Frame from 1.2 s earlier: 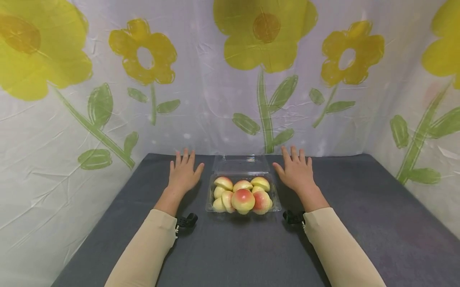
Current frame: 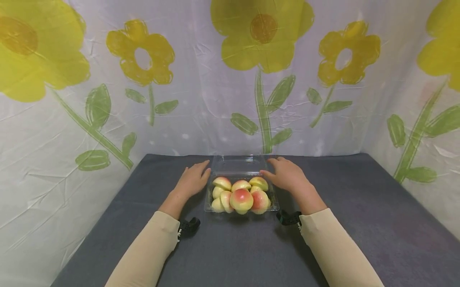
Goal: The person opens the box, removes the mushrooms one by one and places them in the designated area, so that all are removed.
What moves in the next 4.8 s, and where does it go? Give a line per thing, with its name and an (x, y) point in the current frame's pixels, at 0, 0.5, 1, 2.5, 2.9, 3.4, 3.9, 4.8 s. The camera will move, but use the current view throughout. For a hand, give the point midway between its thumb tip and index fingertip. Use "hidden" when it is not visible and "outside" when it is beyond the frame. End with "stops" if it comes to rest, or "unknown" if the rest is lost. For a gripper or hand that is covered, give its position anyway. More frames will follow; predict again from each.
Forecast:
yellow toy mushroom with red-tipped cap: (258, 185) (256, 184) (256, 183) (267, 166) (276, 166) (285, 174) (284, 177) (283, 177)
right hand: (260, 168) (255, 186) (256, 186) (268, 163) (279, 162) (285, 170) (285, 172) (283, 166)

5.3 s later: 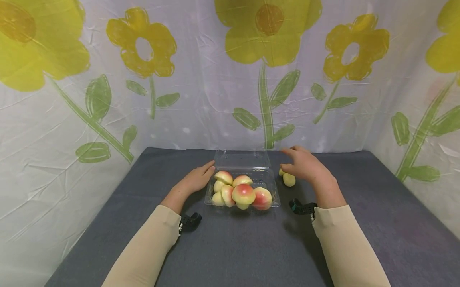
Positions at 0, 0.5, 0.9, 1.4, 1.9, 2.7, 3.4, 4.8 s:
yellow toy mushroom with red-tipped cap: (244, 195) (244, 195) (244, 195) (244, 195) (243, 196) (244, 188) (257, 178) (308, 166)
right hand: (276, 158) (262, 164) (252, 176) (246, 191) (243, 194) (246, 189) (256, 178) (304, 168)

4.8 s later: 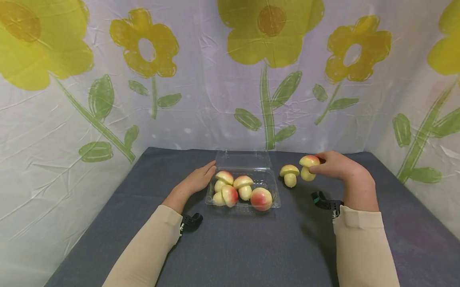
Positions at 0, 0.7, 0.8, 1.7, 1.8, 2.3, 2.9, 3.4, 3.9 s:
yellow toy mushroom with red-tipped cap: (309, 167) (313, 175) stops
right hand: (305, 169) (309, 175) (309, 176) (306, 171) (306, 170) (304, 160) (286, 153) (263, 162) (248, 173)

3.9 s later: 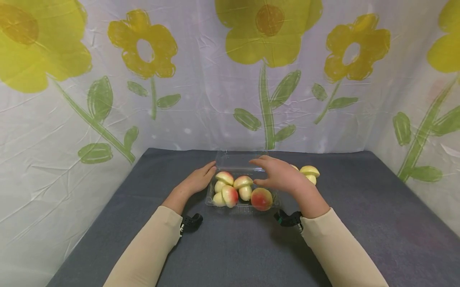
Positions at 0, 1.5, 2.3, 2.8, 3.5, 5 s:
yellow toy mushroom with red-tipped cap: (244, 187) (243, 187) (252, 173) (264, 169) (282, 163) (311, 161)
right hand: (248, 173) (240, 182) (250, 168) (263, 165) (281, 158) (309, 156)

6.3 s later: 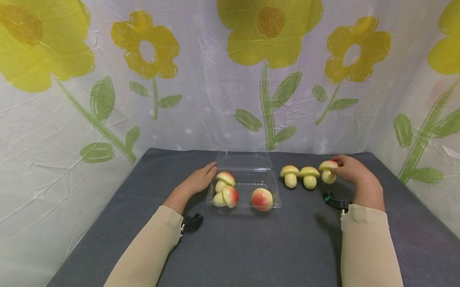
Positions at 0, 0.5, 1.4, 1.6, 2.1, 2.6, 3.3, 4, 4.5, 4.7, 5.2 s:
yellow toy mushroom with red-tipped cap: (262, 199) (262, 199) (262, 199) (262, 199) (262, 199) (262, 199) (262, 199) (260, 198) (254, 192) (254, 193) (256, 186)
right hand: (327, 165) (327, 172) (327, 165) (325, 159) (314, 151) (298, 151) (258, 175) (258, 194) (249, 191) (246, 189) (251, 180)

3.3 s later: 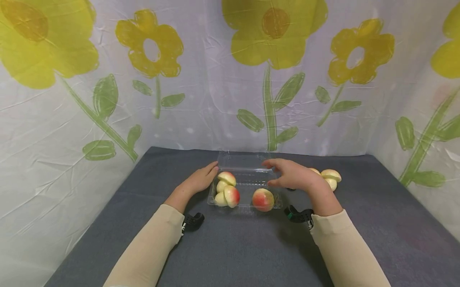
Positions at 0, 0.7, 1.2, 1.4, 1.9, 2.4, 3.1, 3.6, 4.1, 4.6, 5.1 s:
yellow toy mushroom with red-tipped cap: (263, 200) (262, 198) (256, 193) (255, 193) (257, 186) (269, 176) (293, 179) (296, 194) (294, 194) (293, 194) (290, 196)
right hand: (260, 175) (260, 195) (251, 191) (247, 189) (253, 180) (265, 171) (291, 175) (295, 192) (294, 192) (295, 182) (282, 168)

